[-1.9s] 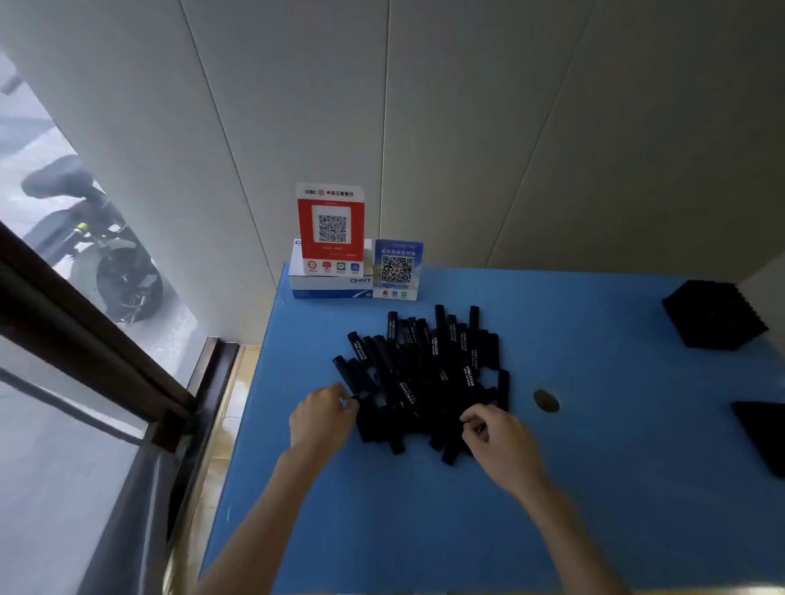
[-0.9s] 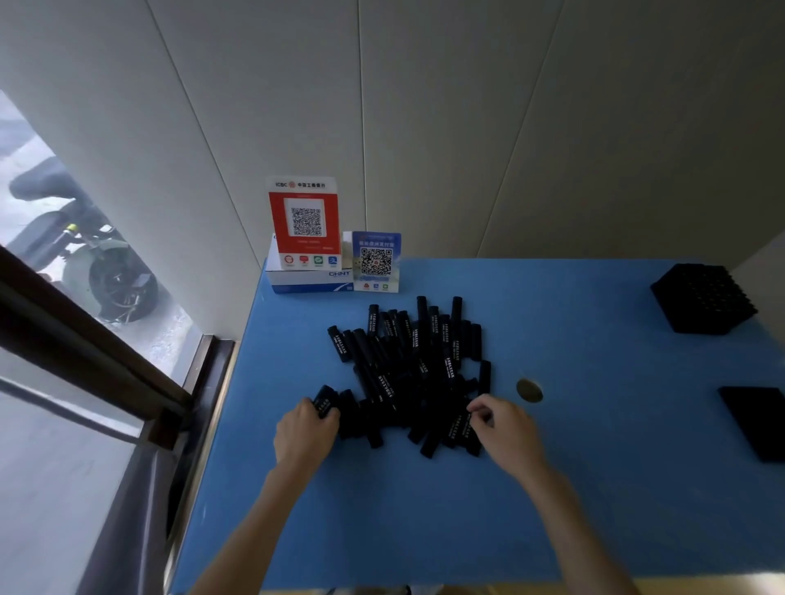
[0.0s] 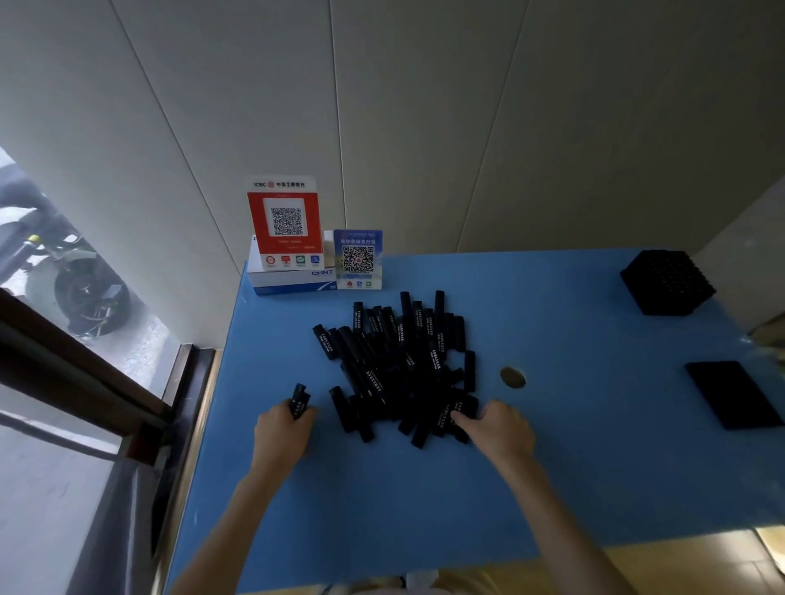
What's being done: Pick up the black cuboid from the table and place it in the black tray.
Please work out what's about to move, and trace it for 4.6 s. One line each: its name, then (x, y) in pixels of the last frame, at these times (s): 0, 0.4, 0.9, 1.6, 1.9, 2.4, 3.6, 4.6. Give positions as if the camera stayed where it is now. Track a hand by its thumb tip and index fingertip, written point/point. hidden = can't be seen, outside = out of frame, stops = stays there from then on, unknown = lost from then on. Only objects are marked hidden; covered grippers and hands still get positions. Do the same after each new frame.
black cuboid lighter: (469, 410) (477, 403) (527, 425) outside outside outside (747, 352) (723, 349)
black cuboid lighter: hidden (471, 406) (515, 415) outside outside outside (729, 372) (713, 370)
black cuboid lighter: (298, 401) (298, 408) (364, 412) (630, 503) (716, 518) (737, 419) (713, 362) (696, 360)
left hand: (307, 413)/(297, 431) (311, 419)/(313, 416) (382, 419)/(383, 419) (650, 513)/(635, 510) (731, 524)/(718, 531) (753, 423)/(741, 420) (716, 358)/(713, 379) (707, 357)/(694, 363)
right hand: (452, 411)/(484, 425) (466, 414)/(480, 426) (507, 423)/(506, 424) outside outside outside (744, 355)/(740, 351) (722, 353)/(719, 347)

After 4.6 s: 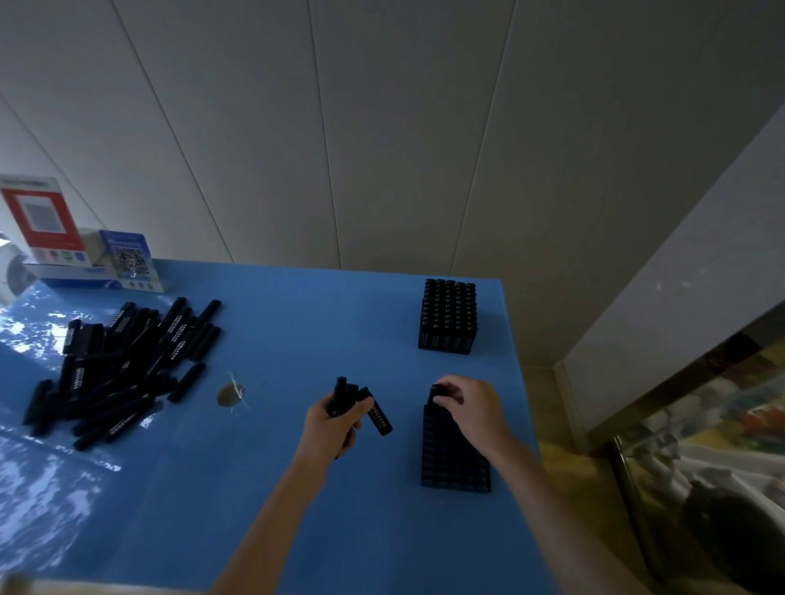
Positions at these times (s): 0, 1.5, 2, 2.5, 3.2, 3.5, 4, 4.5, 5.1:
black cuboid lighter: (377, 415) (458, 394) (450, 400) (447, 400) hidden hidden hidden (446, 401) (446, 401)
black cuboid lighter: hidden (359, 398) (359, 394) (387, 393) (433, 406) (444, 399) (446, 399) (470, 399) (462, 399)
black cuboid lighter: hidden hidden hidden (370, 396) (416, 402) (407, 397) (398, 396) (371, 395) (381, 396)
black cuboid lighter: (342, 400) (345, 408) (343, 405) (358, 410) (404, 413) (395, 411) (386, 410) (361, 409) (362, 407)
left hand: (370, 398)/(363, 404) (368, 410)/(368, 413) (358, 403)/(368, 408) (388, 404)/(392, 402) (442, 424)/(413, 421) (426, 404)/(420, 411) (421, 407)/(415, 410) (378, 402)/(388, 396) (375, 405)/(380, 408)
right hand: (435, 399)/(433, 391) (459, 397)/(460, 394) (448, 408)/(446, 403) (446, 409)/(446, 392) (441, 395)/(441, 398) (450, 388)/(448, 389) (457, 395)/(453, 385) (475, 394)/(473, 385) (461, 402)/(457, 389)

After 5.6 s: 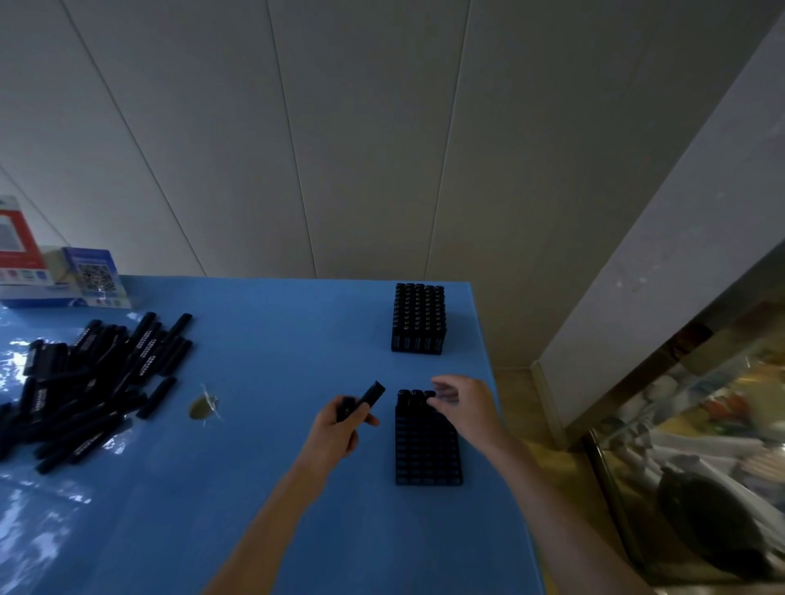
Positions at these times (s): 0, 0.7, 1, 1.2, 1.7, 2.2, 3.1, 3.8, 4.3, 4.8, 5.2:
black cuboid lighter: (369, 397) (403, 407) (418, 398) (440, 396) stops
black cuboid lighter: (346, 409) (377, 403) (369, 402) (356, 409) (342, 411) (346, 410) (367, 415) (395, 405) (446, 395) (455, 397) (453, 399)
left hand: (362, 404)/(364, 409) (409, 414)/(393, 409) (393, 413)/(386, 408) (365, 403)/(376, 406) (353, 412)/(362, 418) (356, 413)/(365, 417) (378, 408)/(383, 411) (389, 413)/(390, 405) (363, 406)/(364, 395) (353, 406)/(358, 395) (346, 402)/(351, 389)
right hand: (429, 400)/(431, 381) (418, 387)/(421, 399) (433, 387)/(431, 384) (448, 385)/(444, 381) (442, 389)/(437, 385) (448, 392)/(442, 388) (441, 392)/(440, 378) (411, 403)/(411, 392) (445, 401)/(446, 393) (452, 400)/(450, 394) (450, 388)/(449, 375)

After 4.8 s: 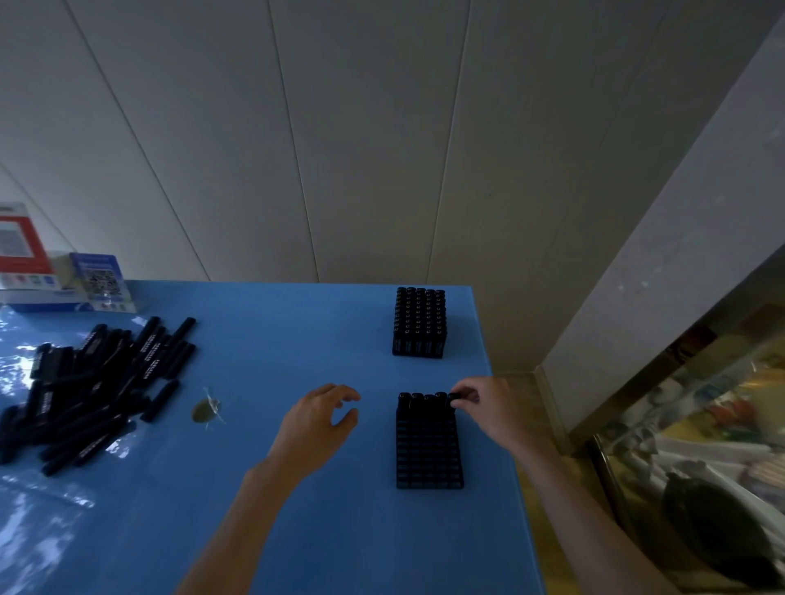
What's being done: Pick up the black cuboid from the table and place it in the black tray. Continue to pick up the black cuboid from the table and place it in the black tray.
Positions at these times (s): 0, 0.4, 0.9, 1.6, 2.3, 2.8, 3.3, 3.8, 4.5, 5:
bunch of black cuboid lighters: hidden hidden hidden hidden (3, 433) (3, 433) (5, 413) (9, 359) outside outside
black cuboid lighter: hidden hidden hidden hidden hidden hidden (98, 391) (98, 391) (142, 397) (194, 366)
left hand: (354, 409)/(359, 398) (347, 405)/(352, 392) (265, 431)/(273, 418) outside outside outside (2, 423)/outside (15, 361)/(2, 375) (7, 363)/(3, 371) outside
right hand: (453, 404)/(451, 398) (450, 391)/(449, 378) (370, 386)/(366, 376) (126, 482)/(131, 473) (38, 423)/(40, 421) (78, 406)/(76, 405) (84, 419)/(81, 416) (106, 415)/(97, 413) (150, 390)/(159, 396) (199, 356)/(206, 363)

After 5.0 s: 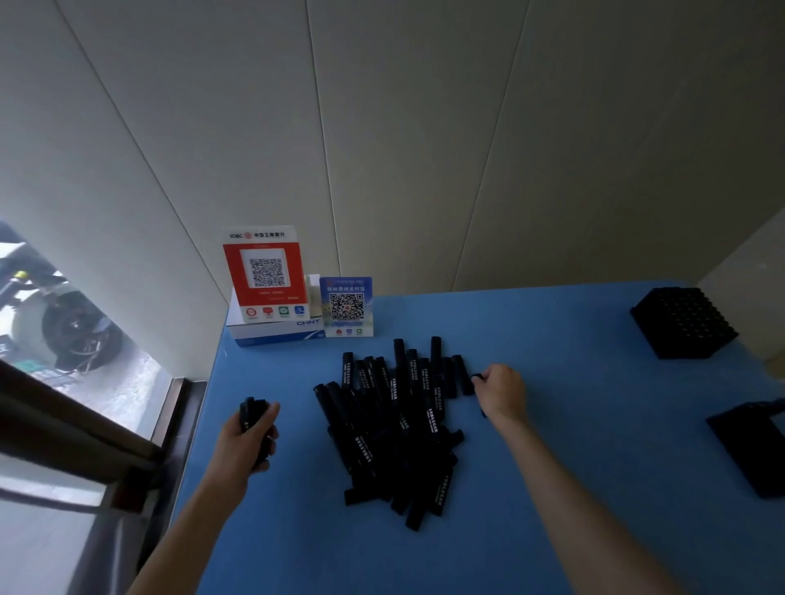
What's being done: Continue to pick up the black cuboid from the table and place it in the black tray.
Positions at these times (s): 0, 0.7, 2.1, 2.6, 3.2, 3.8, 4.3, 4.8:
bunch of black cuboid lighters: (255, 427) (225, 449) (579, 559) outside (784, 476) (751, 428) (699, 429) (681, 427)
black cuboid lighter: (481, 390) (482, 414) outside outside outside outside outside outside
black cuboid lighter: (462, 375) (469, 388) outside outside outside outside (732, 439) (714, 437)
left hand: (280, 406)/(273, 416) (252, 436)/(245, 446) (618, 573)/(600, 586) outside outside (784, 424)/(776, 433) (724, 423)/(719, 427) (708, 420)/(699, 422)
right hand: (476, 378)/(484, 386) (460, 400)/(474, 400) outside outside outside outside outside outside/(779, 412)

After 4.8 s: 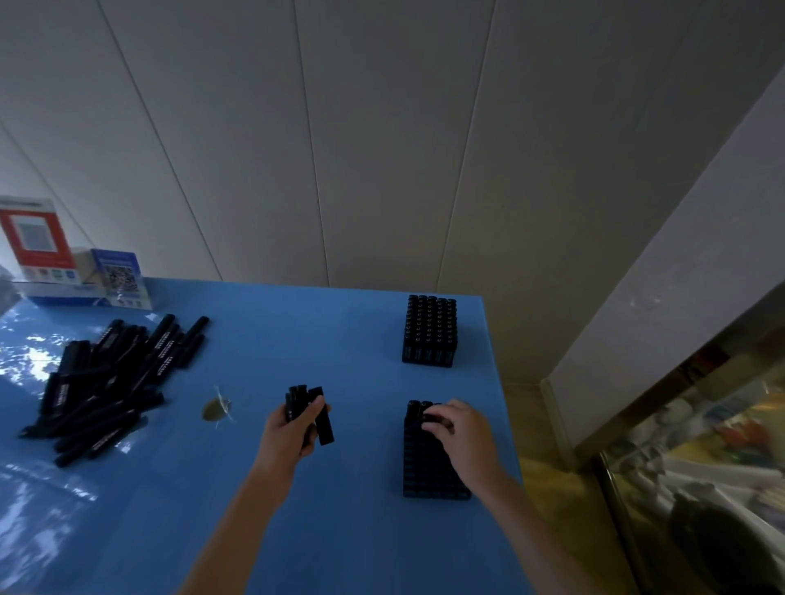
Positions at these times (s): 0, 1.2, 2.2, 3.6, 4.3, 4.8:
bunch of black cuboid lighters: (298, 405) (324, 402) (373, 405) (341, 418) (382, 419) (349, 415)
black cuboid lighter: (428, 422) (418, 416) hidden (413, 417) stops
black cuboid lighter: (321, 417) (347, 419) (410, 427) (431, 414) stops
black cuboid lighter: hidden hidden hidden (368, 411) (414, 418) (450, 413)
left hand: (319, 400)/(323, 404) (348, 402)/(347, 408) (407, 422)/(392, 422) (362, 419)/(363, 423) (406, 425)/(404, 432) (363, 413)/(367, 412)
right hand: (423, 422)/(422, 410) (421, 417)/(418, 407) (422, 418)/(422, 410) (433, 417)/(427, 406) (429, 408)/(428, 400) (451, 415)/(447, 410)

